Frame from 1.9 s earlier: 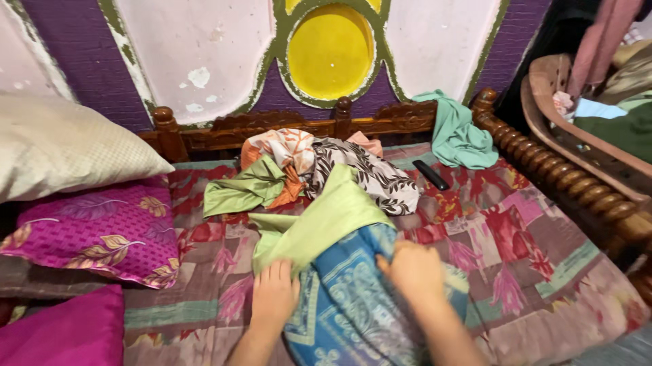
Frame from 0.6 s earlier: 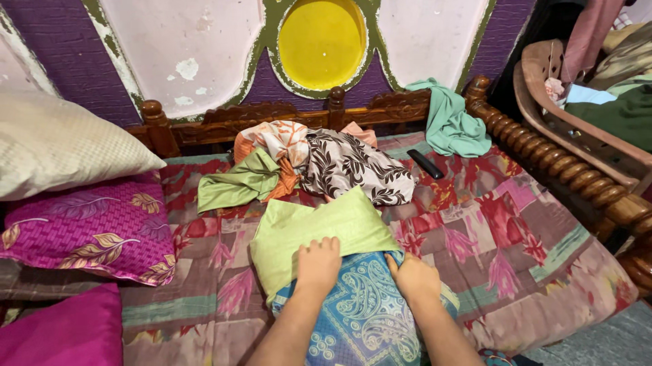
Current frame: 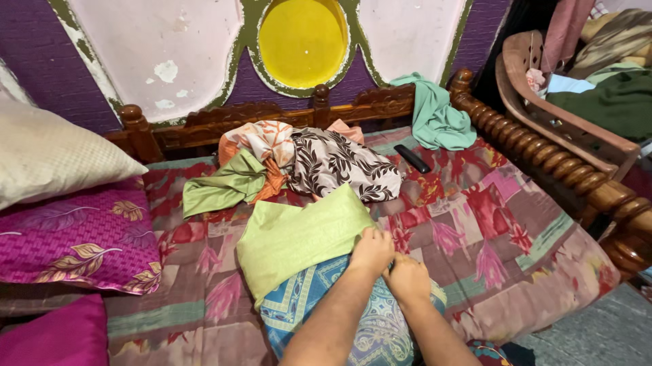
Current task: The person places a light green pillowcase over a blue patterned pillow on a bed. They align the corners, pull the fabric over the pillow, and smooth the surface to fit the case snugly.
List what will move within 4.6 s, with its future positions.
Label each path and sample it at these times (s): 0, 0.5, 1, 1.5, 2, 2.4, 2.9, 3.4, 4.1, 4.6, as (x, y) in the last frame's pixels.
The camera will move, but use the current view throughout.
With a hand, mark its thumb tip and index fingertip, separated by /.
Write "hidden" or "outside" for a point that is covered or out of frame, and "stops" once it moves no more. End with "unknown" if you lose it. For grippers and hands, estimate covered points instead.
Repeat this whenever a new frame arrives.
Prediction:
light green pillowcase: (304, 234) (307, 234) (306, 241) (308, 242) (311, 242) (313, 240) (312, 238) (309, 233) (311, 238) (321, 207)
blue patterned pillow: (341, 310) (352, 310) (349, 317) (345, 322) (343, 323) (347, 321) (354, 308) (365, 297) (357, 305) (358, 276)
left hand: (386, 250)/(384, 242) (302, 261)/(303, 251) (289, 300)/(268, 286) (248, 304)/(245, 297) (259, 315)/(262, 303) (259, 308)/(260, 302) (259, 307)/(260, 302) (273, 296)/(271, 297) (296, 319)/(284, 321) (302, 310)/(297, 281)
right hand: (385, 263)/(394, 260) (381, 257)/(398, 263) (382, 257)/(399, 261) (382, 257)/(398, 262) (384, 257)/(398, 260) (388, 257)/(401, 262) (309, 321)/(325, 280) (303, 315)/(285, 290) (386, 256)/(408, 241) (392, 248)/(398, 236)

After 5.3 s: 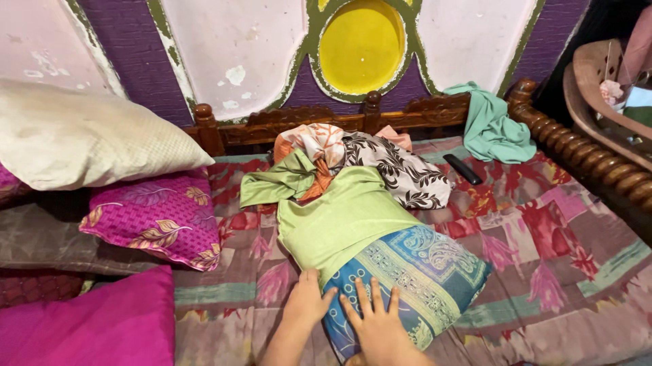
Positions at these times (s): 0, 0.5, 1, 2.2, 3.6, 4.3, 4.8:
blue patterned pillow: (405, 283) (410, 277) (392, 293) (348, 320) (376, 280) (371, 278) (367, 296)
left hand: (330, 285)/(316, 273) (333, 295)/(329, 295) (333, 304)/(329, 300) (391, 265)/(397, 252) (294, 269)/(297, 264) (288, 287)/(280, 283) (319, 300)/(309, 277)
right hand: (351, 362)/(346, 295) (344, 339)/(338, 293) (429, 249)/(447, 235) (384, 284)/(396, 265) (354, 295)/(361, 269) (320, 299)/(320, 267) (402, 270)/(421, 252)

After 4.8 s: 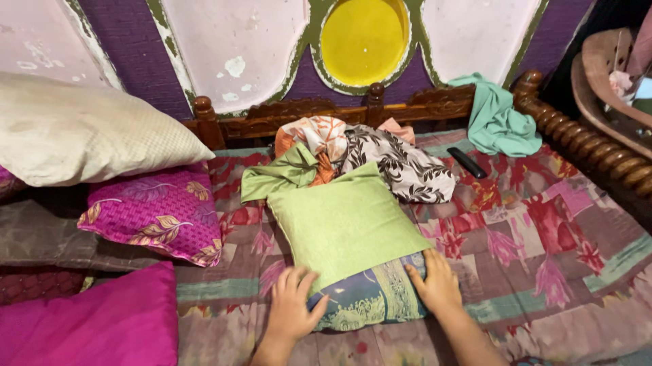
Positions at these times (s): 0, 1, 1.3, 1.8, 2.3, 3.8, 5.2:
light green pillowcase: (346, 224) (366, 227) (364, 224) (363, 226) (362, 224) (357, 229) (369, 200)
blue patterned pillow: (372, 293) (396, 291) (392, 300) (390, 296) (410, 275) (358, 290) (388, 233)
left hand: (324, 298)/(315, 274) (342, 353)/(336, 350) (330, 290)/(318, 277) (314, 299)/(306, 299) (316, 313)/(309, 313) (415, 307)/(431, 285) (367, 222)/(372, 209)
right hand: (408, 267)/(428, 249) (351, 285)/(352, 267) (358, 307)/(357, 287) (355, 323)/(347, 292) (352, 275)/(350, 266) (442, 269)/(441, 264) (395, 278)/(393, 260)

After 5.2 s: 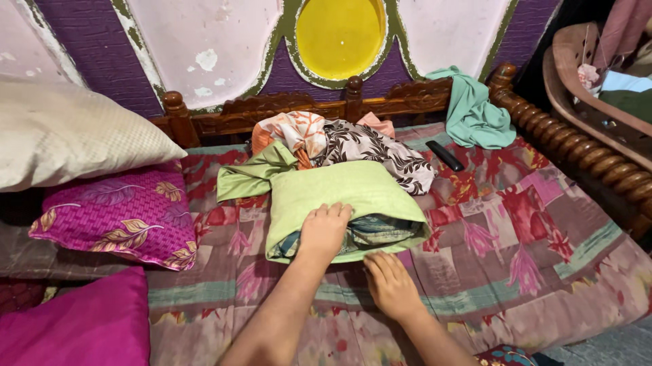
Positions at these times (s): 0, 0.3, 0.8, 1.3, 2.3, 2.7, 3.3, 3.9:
light green pillowcase: (341, 198) (341, 201) (349, 220) (349, 227) (344, 227) (336, 186) (329, 226) (322, 215)
blue patterned pillow: (362, 232) (381, 241) (388, 272) (362, 287) (331, 291) (355, 248) (375, 279) (365, 251)
left hand: (340, 222)/(345, 208) (351, 236)/(368, 222) (355, 273)/(379, 259) (328, 300)/(320, 264) (296, 301)/(295, 295) (338, 294)/(307, 252) (339, 288)/(343, 258) (326, 250)/(346, 234)
right hand: (370, 277)/(368, 259) (370, 266)/(368, 256) (394, 290)/(397, 287) (345, 309)/(340, 298) (339, 284)/(327, 254) (372, 224)/(378, 208) (370, 293)/(370, 288) (347, 273)/(351, 260)

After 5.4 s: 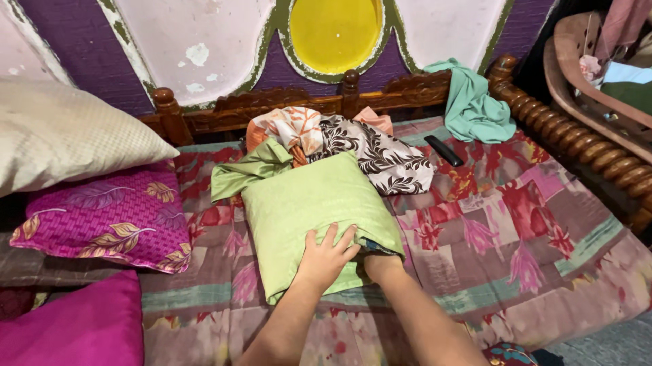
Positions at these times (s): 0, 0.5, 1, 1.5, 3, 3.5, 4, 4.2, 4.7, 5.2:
light green pillowcase: (318, 213) (317, 221) (316, 224) (319, 225) (324, 227) (321, 229) stops
blue patterned pillow: (375, 247) (370, 260) (360, 263) (378, 254) (389, 269) (379, 266) (329, 280) (310, 286) (297, 280) (298, 274)
left hand: (340, 257)/(354, 243) (347, 268)/(360, 254) (343, 282)/(343, 277) (356, 270)/(369, 259) (377, 272)/(388, 265) (362, 273)/(367, 276) (323, 307)/(310, 290) (311, 314)/(307, 297) (294, 323)/(281, 307) (272, 309)/(257, 292)
right hand: (368, 263)/(366, 251) (373, 284)/(386, 274) (371, 263)/(379, 258) (385, 276)/(383, 266) (388, 291)/(389, 282) (391, 272)/(394, 265) (353, 285)/(359, 271) (329, 284)/(313, 267) (320, 268)/(295, 257) (328, 273)/(317, 251)

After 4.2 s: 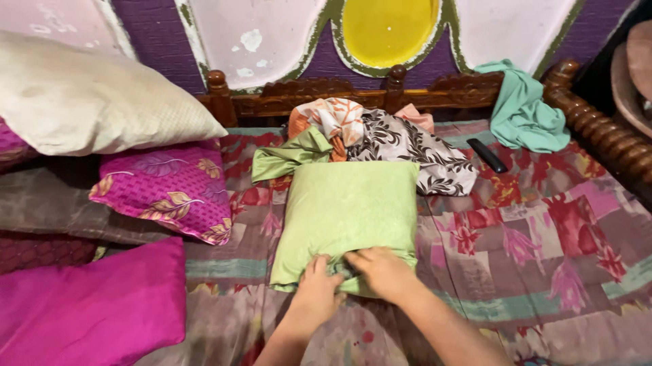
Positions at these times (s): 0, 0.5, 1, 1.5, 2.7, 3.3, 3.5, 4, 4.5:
blue patterned pillow: (344, 269) (330, 263) (332, 258) (368, 255) hidden hidden hidden hidden hidden
left hand: (343, 296)/(340, 280) (327, 302)/(315, 286) (308, 285)/(295, 268) (308, 286)/(301, 272) (323, 286)/(332, 278) (280, 283)/(284, 273) (280, 285)/(285, 282) (284, 269)/(288, 268) (333, 249)/(329, 225)
right hand: (363, 271)/(349, 252) (354, 255)/(331, 241) (361, 261)/(352, 238) (317, 260)/(304, 243) (377, 263)/(384, 241) (381, 312)/(398, 300) (368, 257)/(375, 248) (338, 239)/(348, 211) (336, 256)/(347, 226)

